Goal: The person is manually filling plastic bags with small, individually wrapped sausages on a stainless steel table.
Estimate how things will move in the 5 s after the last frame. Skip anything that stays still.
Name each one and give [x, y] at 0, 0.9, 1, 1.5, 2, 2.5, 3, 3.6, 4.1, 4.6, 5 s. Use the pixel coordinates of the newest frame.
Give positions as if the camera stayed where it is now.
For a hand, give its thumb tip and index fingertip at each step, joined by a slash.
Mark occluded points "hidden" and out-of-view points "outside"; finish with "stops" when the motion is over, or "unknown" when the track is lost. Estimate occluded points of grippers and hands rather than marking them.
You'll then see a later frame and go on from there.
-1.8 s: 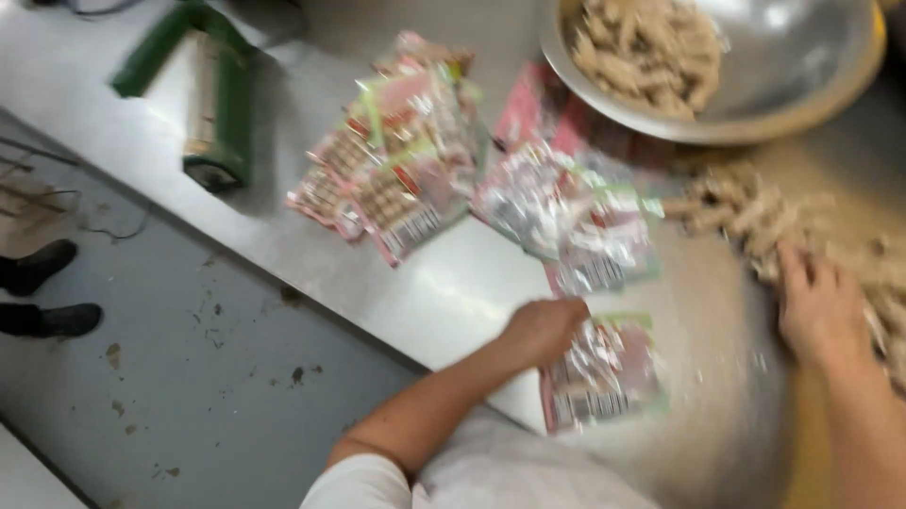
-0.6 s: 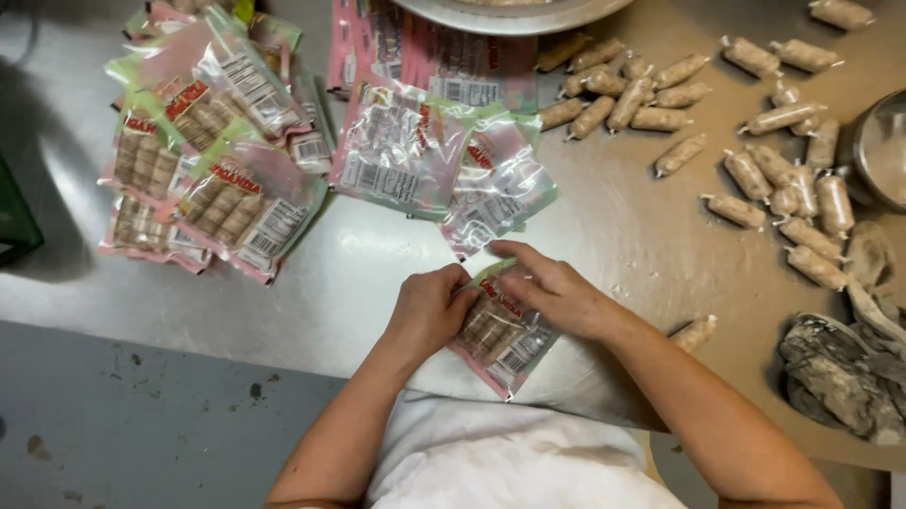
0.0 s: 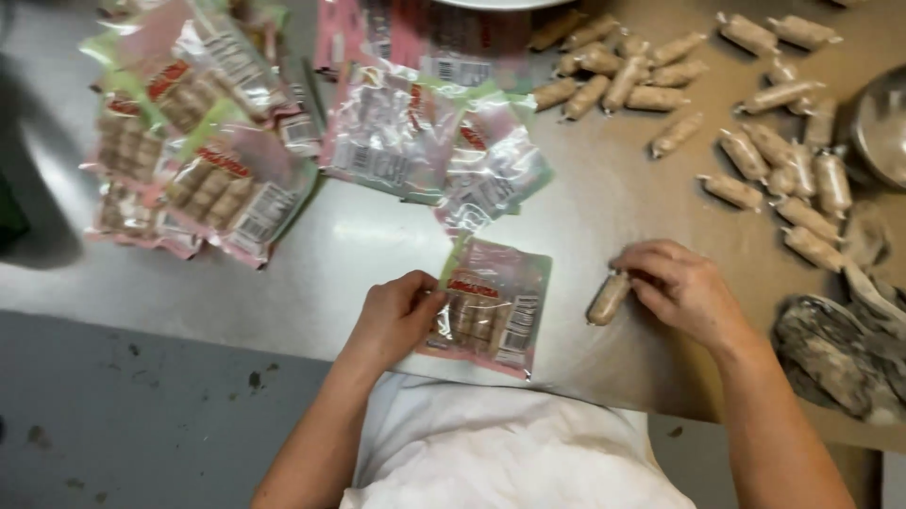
pink and green plastic bag: [486, 307] [488, 314] [492, 315] [483, 325] [333, 181] [129, 116] stops
pink and green plastic bag: [391, 130] [391, 130] [391, 130] [391, 130] [391, 130] [376, 115] [397, 140] [492, 285] [504, 291] [525, 311] [513, 318]
small wrapped sausage: [609, 297] [471, 264] [462, 262] hidden hidden hidden hidden hidden hidden hidden hidden
pair of wrapped sausages: [606, 91] [606, 91] [606, 91] [606, 91] [606, 91] [611, 79] [588, 89] [588, 321] [567, 305] [519, 307] hidden
left hand: [440, 296]/[439, 303] [438, 274]/[442, 272] [433, 275]/[438, 277] [441, 275]/[439, 278] [243, 178]/[256, 160] [442, 170]/[427, 147] [441, 167]/[434, 164] [532, 312]/[524, 315] [561, 333]/[545, 334] [515, 250]/[511, 249] [481, 262]/[475, 268]
right hand: [641, 283]/[616, 265] [481, 268]/[473, 264] [474, 264]/[464, 247] [462, 322]/[429, 248] [566, 208]/[563, 177] [639, 80]/[618, 71] [583, 92]/[572, 79] [590, 327]/[606, 302] [551, 313]/[559, 288] [523, 332]/[527, 312] [601, 279]/[590, 271]

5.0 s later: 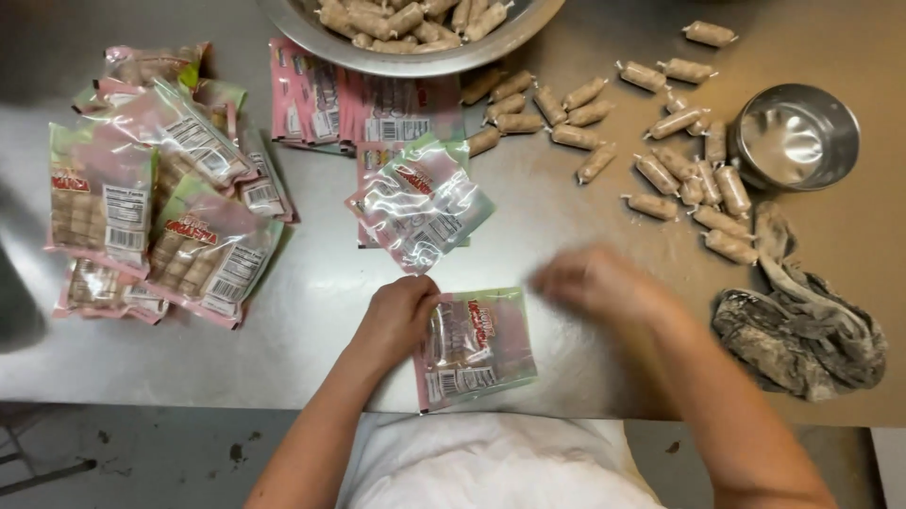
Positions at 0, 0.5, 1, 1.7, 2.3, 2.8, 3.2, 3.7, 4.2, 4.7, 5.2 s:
pink and green plastic bag: [474, 346] [472, 345] [468, 347] [466, 351] [452, 363] [454, 350] [452, 346] [451, 349] [410, 366] [404, 368] [415, 360]
pair of wrapped sausages: [586, 150] [563, 235] [486, 322] hidden hidden hidden hidden hidden hidden hidden hidden
small wrapped sausage: [653, 206] [653, 206] [653, 206] [653, 206] [653, 206] [649, 199] [536, 309] [455, 307] hidden hidden hidden
left hand: [439, 297]/[436, 304] [431, 301]/[429, 305] [449, 304]/[447, 302] [445, 314]/[445, 310] [437, 317]/[437, 314] [420, 318]/[419, 315] [424, 333]/[415, 324] [415, 319]/[412, 308] [404, 317]/[402, 313] [393, 331]/[388, 316] [394, 356]/[390, 303]
right hand: [546, 299]/[536, 294] [585, 255]/[576, 242] [502, 342]/[522, 328] [510, 328]/[502, 284] [487, 346]/[461, 313] [660, 214]/[665, 186] [549, 313]/[540, 299] [488, 291]/[482, 270] [429, 352]/[427, 288] [429, 374]/[423, 297] [434, 359]/[431, 293]

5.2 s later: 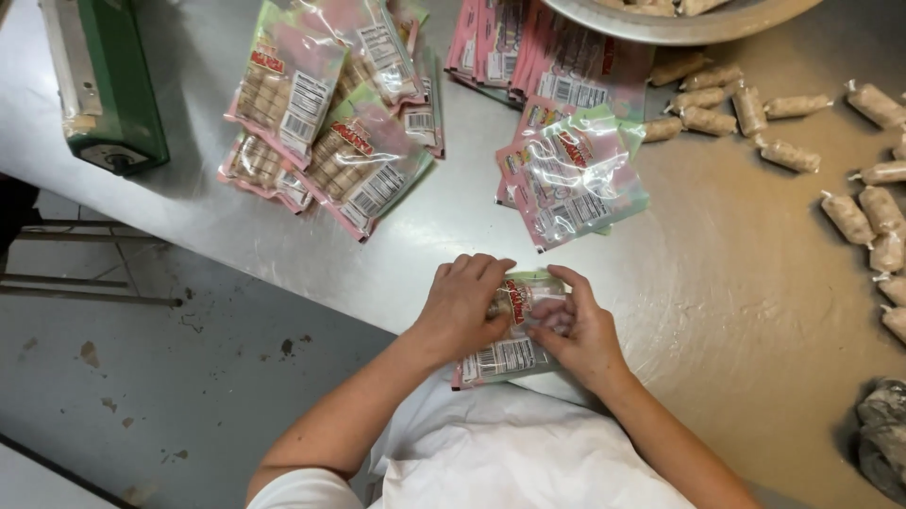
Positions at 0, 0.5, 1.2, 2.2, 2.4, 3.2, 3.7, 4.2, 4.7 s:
pink and green plastic bag: [512, 328] [395, 169] [334, 125] stops
pink and green plastic bag: [573, 177] [573, 177] [558, 163] [555, 324] [553, 322] [595, 314] [603, 322] [595, 321] [577, 317]
pink and green plastic bag: hidden hidden [567, 136] [586, 279] stops
pair of wrapped sausages: hidden [856, 220] [856, 220] [669, 345] [675, 362] [643, 354] [612, 336] [581, 318] [558, 309]
left hand: [499, 318]/[510, 265] [341, 153]/[343, 143] [568, 221]/[570, 215] [588, 382]/[580, 369] [583, 363]/[581, 363] [635, 339]/[628, 337] [679, 395]/[671, 391] [611, 270]/[601, 269] [582, 264]/[582, 262]
right hand: [531, 334]/[551, 269] [731, 306]/[732, 290] outside [668, 344]/[678, 318] [699, 366]/[703, 334] [670, 381]/[690, 362] [623, 378]/[626, 356] [610, 364]/[606, 329] [589, 339]/[594, 321]

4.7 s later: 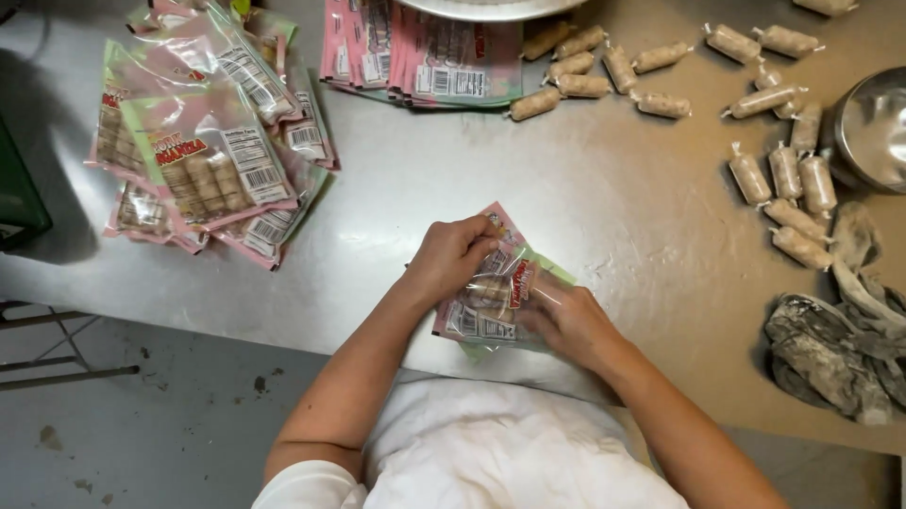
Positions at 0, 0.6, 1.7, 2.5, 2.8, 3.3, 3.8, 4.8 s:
pink and green plastic bag: [503, 297] [488, 293] [483, 305] [480, 308] [477, 310] [469, 310] [459, 313] [466, 326]
pair of wrapped sausages: hidden hidden [631, 240] [563, 274] [523, 272] [492, 278] hidden hidden
small wrapped sausage: hidden hidden [570, 179] [570, 179] [570, 179] [570, 179] [570, 179] [464, 283]
left hand: [495, 245]/[496, 243] [455, 243]/[456, 245] [427, 284]/[424, 273] [456, 264]/[455, 266] [452, 263]/[451, 267] [446, 263]/[445, 268] [436, 270]/[435, 276] [427, 289]/[429, 293]
right hand: [516, 316]/[517, 298] [571, 195]/[561, 183] [632, 268]/[621, 237] [564, 293]/[586, 258] [524, 290]/[538, 253] [495, 293]/[504, 254] [484, 266]/[476, 239] [484, 287]/[469, 278]

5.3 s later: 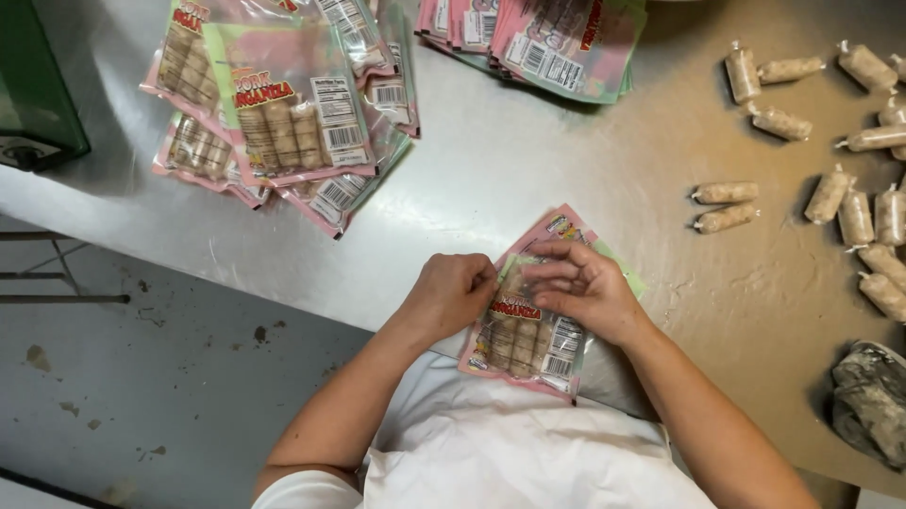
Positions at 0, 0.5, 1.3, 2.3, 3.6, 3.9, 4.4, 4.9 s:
pink and green plastic bag: [528, 325] [526, 333] outside hidden hidden hidden hidden hidden
pink and green plastic bag: [563, 254] [563, 254] [563, 254] [561, 275] [568, 349] [568, 348] [569, 319] [586, 307]
pair of wrapped sausages: [725, 205] [725, 205] [725, 205] [706, 254] [553, 338] [549, 339] hidden hidden
left hand: [488, 284]/[490, 288] [495, 285]/[494, 286] outside [569, 338]/[568, 331] [577, 280]/[597, 264] [567, 289]/[558, 290] [547, 258]/[536, 260] [547, 256]/[541, 266]
right hand: [538, 307]/[536, 250] [531, 338]/[500, 259] [677, 256]/[678, 240] [692, 271]/[699, 230] [586, 374]/[567, 333] [563, 366]/[555, 350] [755, 166]/[761, 134] [761, 105]/[765, 69]

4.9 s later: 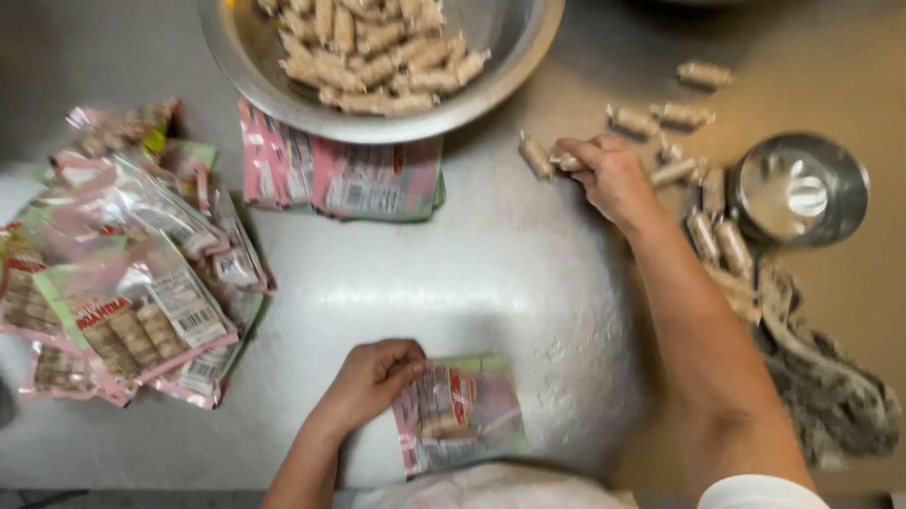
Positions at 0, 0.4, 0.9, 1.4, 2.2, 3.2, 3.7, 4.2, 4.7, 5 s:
pink and green plastic bag: [457, 411] [460, 414] [452, 416] [449, 414] [435, 431] [218, 367] [35, 278] stops
pink and green plastic bag: hidden hidden [377, 174] [377, 174] [377, 174] [377, 174] [377, 174] [375, 156] [422, 262] [443, 372]
pair of wrapped sausages: [571, 161] [645, 360] [480, 380] hidden hidden hidden hidden hidden hidden hidden
small wrapped sausage: hidden [671, 250] [671, 250] [671, 250] [450, 389] hidden hidden hidden hidden hidden
pair of wrapped sausages: [535, 156] [535, 156] [535, 156] [535, 156] [535, 156] [535, 156] [535, 156] [530, 139] [576, 187] [600, 345]
left hand: [422, 364]/[419, 376] [427, 372]/[422, 369] [437, 366]/[433, 364] [432, 368]/[423, 369] [417, 398]/[410, 384] [167, 367]/[176, 351] [178, 215]/[132, 192] [366, 192]/[366, 190] [422, 305]/[423, 304] [498, 453]/[479, 427]
right hand: [573, 170]/[560, 145] [646, 369]/[655, 341] [505, 379]/[503, 355] [529, 322]/[529, 297] [461, 384]/[456, 366] [532, 345]/[527, 314] [584, 317]/[580, 307] [533, 154]/[537, 133] [573, 201]/[576, 168] [599, 364]/[582, 319]

